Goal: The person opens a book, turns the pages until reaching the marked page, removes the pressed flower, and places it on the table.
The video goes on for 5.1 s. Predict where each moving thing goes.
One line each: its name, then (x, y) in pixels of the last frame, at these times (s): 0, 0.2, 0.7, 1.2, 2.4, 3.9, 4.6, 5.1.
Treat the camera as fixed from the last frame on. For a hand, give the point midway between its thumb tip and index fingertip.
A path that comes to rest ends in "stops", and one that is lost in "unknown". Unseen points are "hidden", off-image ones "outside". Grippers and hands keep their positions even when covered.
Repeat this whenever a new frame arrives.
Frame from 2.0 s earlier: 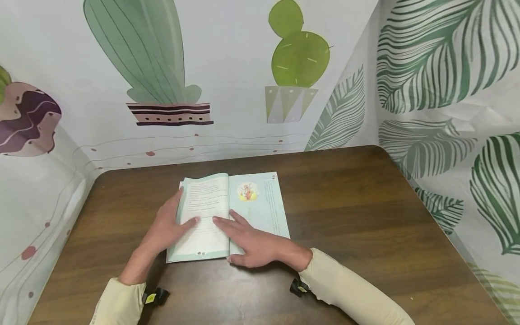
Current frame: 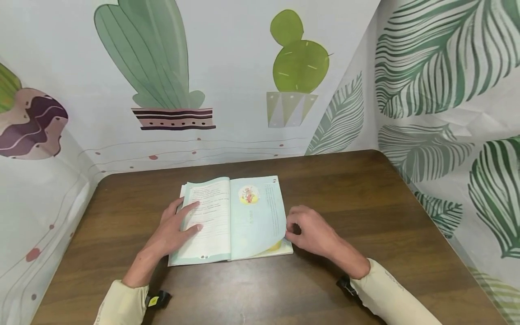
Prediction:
left hand: (199, 215) (199, 215) (199, 214) (173, 193) (199, 215) (200, 216) (200, 214) (171, 193)
right hand: (288, 235) (272, 230) (245, 239) (223, 250) (236, 247) (282, 237) (240, 238) (222, 243)

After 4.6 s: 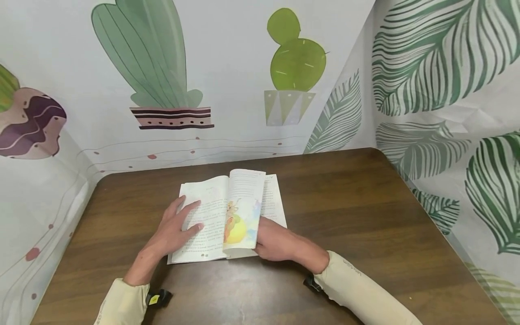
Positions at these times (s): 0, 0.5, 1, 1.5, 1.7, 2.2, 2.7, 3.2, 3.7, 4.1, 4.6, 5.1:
left hand: (199, 213) (170, 191) (204, 215) stops
right hand: (239, 236) (221, 241) (226, 244) (232, 241) (235, 246) (245, 250) (247, 252) (247, 253) (258, 251) (270, 244) (294, 235) (263, 227)

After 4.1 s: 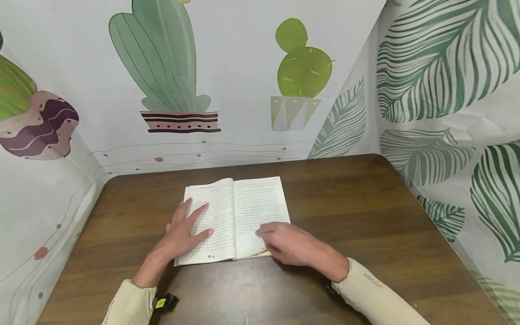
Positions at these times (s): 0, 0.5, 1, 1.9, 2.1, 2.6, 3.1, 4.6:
left hand: (210, 218) (210, 218) (210, 218) (192, 204) (196, 212) (197, 212) (198, 213) (192, 202)
right hand: (274, 248) (298, 239) (268, 231) (238, 239) (242, 238) (249, 252) (276, 246) (235, 238)

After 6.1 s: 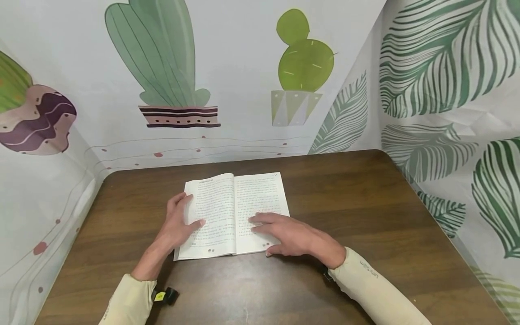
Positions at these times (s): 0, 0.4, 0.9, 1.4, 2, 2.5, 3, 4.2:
right hand: (262, 243) (276, 235) (291, 229) (244, 234) (230, 240) (236, 233) (242, 244) (283, 238)

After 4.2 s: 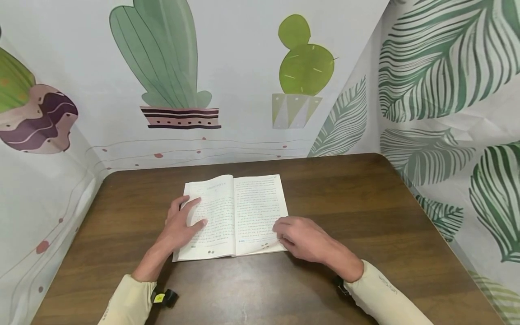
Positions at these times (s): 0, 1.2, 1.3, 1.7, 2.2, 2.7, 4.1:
right hand: (283, 240) (256, 227) (252, 227) (239, 225) (227, 234) (227, 240) (272, 204)

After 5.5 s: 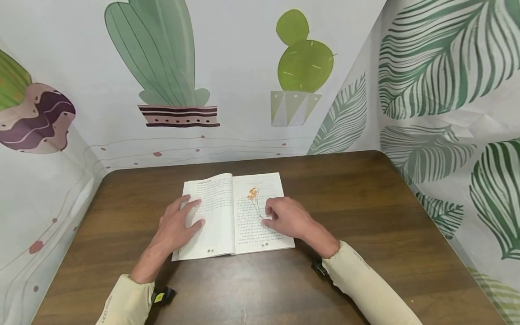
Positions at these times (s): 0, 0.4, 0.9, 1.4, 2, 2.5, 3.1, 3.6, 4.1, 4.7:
pressed orange flower: (255, 201) (254, 202) (249, 207) (249, 205) (262, 195) (277, 186) (300, 177) (315, 175) (321, 178) (320, 175)
right hand: (268, 221) (271, 221) (274, 222) (275, 219) (290, 206) (301, 199) (319, 191) (333, 190) (339, 197) (312, 198)

